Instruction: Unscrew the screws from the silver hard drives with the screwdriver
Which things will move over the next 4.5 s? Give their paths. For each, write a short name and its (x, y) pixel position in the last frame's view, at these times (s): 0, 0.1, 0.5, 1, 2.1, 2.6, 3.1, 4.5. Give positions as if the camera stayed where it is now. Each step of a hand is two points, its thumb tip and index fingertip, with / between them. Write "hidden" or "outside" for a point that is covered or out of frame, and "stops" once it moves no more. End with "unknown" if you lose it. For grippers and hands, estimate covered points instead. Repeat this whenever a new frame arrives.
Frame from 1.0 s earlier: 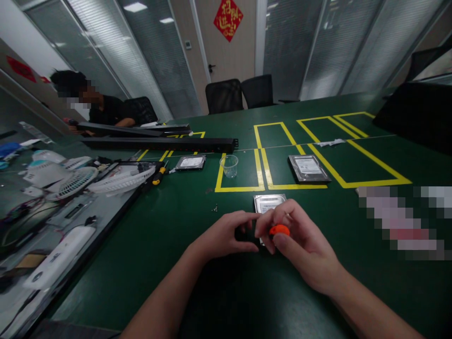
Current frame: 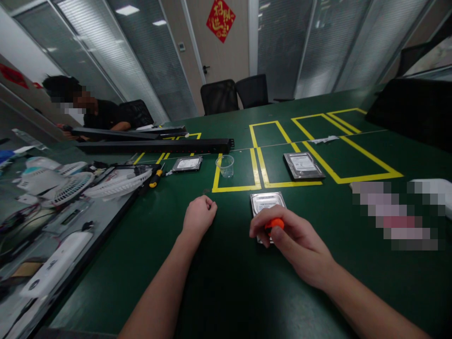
orange-handled screwdriver: (275, 225) (278, 225) (312, 204) (351, 172) (332, 192) (330, 194) (330, 194) (349, 194)
left hand: (214, 204)/(212, 209) (213, 204)/(212, 209) (213, 205)/(213, 208) (276, 232)/(277, 235) (296, 242)/(306, 232) (297, 244)/(309, 233) stops
right hand: (270, 228)/(255, 229) (272, 229)/(256, 230) (324, 202)/(303, 198) (339, 174)/(329, 174) (318, 193)/(315, 193) (316, 195)/(314, 196) (316, 195)/(314, 196) (332, 193)/(325, 192)

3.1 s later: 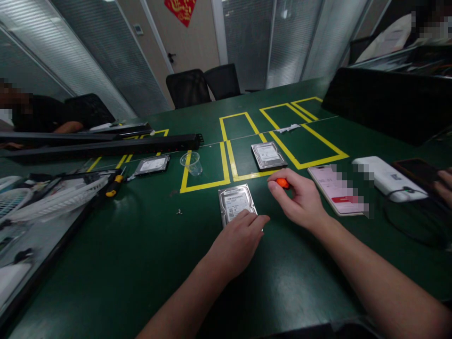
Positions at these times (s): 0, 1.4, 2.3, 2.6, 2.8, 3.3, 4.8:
orange-handled screwdriver: (282, 183) (294, 181) (281, 202) (277, 205) (275, 205) (267, 206) (272, 209)
left hand: (261, 233)/(271, 220) (261, 234)/(269, 220) (227, 251)/(235, 217) (227, 243)/(236, 215) stops
right hand: (270, 185)/(269, 186) (281, 182)/(276, 181) (288, 188)/(278, 205) (284, 190)/(276, 206) (286, 189)/(271, 207) (278, 194)/(259, 200) (283, 190)/(262, 210)

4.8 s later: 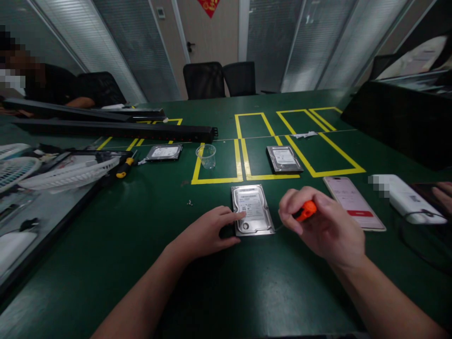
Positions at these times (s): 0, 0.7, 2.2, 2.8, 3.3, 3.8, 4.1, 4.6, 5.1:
right hand: (317, 195)/(294, 213) (307, 212)/(299, 212) (308, 212)/(302, 211) (306, 215)/(297, 211) (307, 213)/(300, 210) (308, 216)/(303, 212) (317, 205)/(298, 218) stops

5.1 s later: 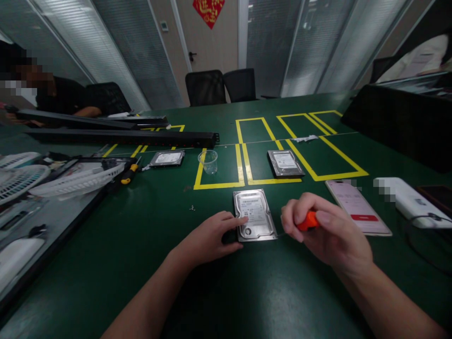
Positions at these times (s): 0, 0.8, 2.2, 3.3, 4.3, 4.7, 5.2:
orange-handled screwdriver: (307, 221) (309, 222) (305, 219) (322, 217) (334, 202) (311, 215) (302, 231)
silver hard drive: (254, 215) (254, 214) (254, 214) (254, 215) (247, 171) (248, 161) (246, 162)
left hand: (239, 247)/(250, 220) (240, 247)/(251, 220) (240, 247)/(250, 220) (248, 249)/(249, 219) (244, 187)/(241, 173) (245, 175)/(241, 159) (303, 183)/(297, 165)
right hand: (316, 212)/(302, 222) (322, 215)/(301, 216) (316, 211)/(295, 216) (341, 209)/(323, 212) (344, 194)/(336, 199) (295, 221)/(306, 218) (288, 232)/(300, 235)

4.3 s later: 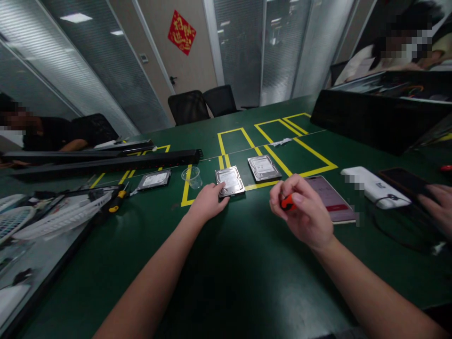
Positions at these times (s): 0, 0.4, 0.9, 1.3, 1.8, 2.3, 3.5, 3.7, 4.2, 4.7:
orange-handled screwdriver: (287, 201) (274, 215) (268, 231) (275, 225) (273, 215) (274, 213) (268, 214) stops
silver hard drive: (230, 181) (229, 172) stops
silver hard drive: (263, 169) (263, 169) (264, 167) (254, 194) (237, 242) (236, 238) stops
left hand: (228, 197)/(225, 184) (228, 185)/(223, 170) (280, 185)/(274, 169) unknown
right hand: (291, 193)/(289, 198) (262, 223)/(270, 219) (256, 234)/(266, 235) (265, 228)/(271, 228) (263, 216)/(266, 217) (264, 213)/(266, 212) (259, 215)/(262, 214) stops

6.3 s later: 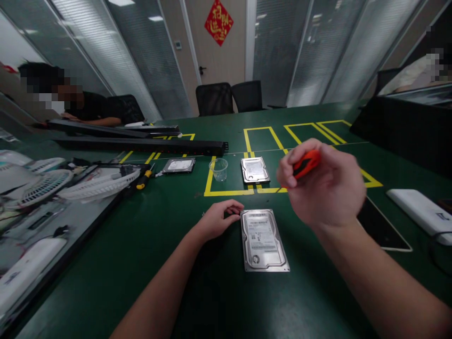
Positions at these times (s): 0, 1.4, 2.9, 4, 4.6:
orange-handled screwdriver: (304, 167) (241, 187) (241, 191) stops
right hand: (316, 143)/(299, 162) (239, 171)/(236, 178) (234, 174)/(238, 179) (233, 177)/(242, 177) (235, 172)/(238, 177)

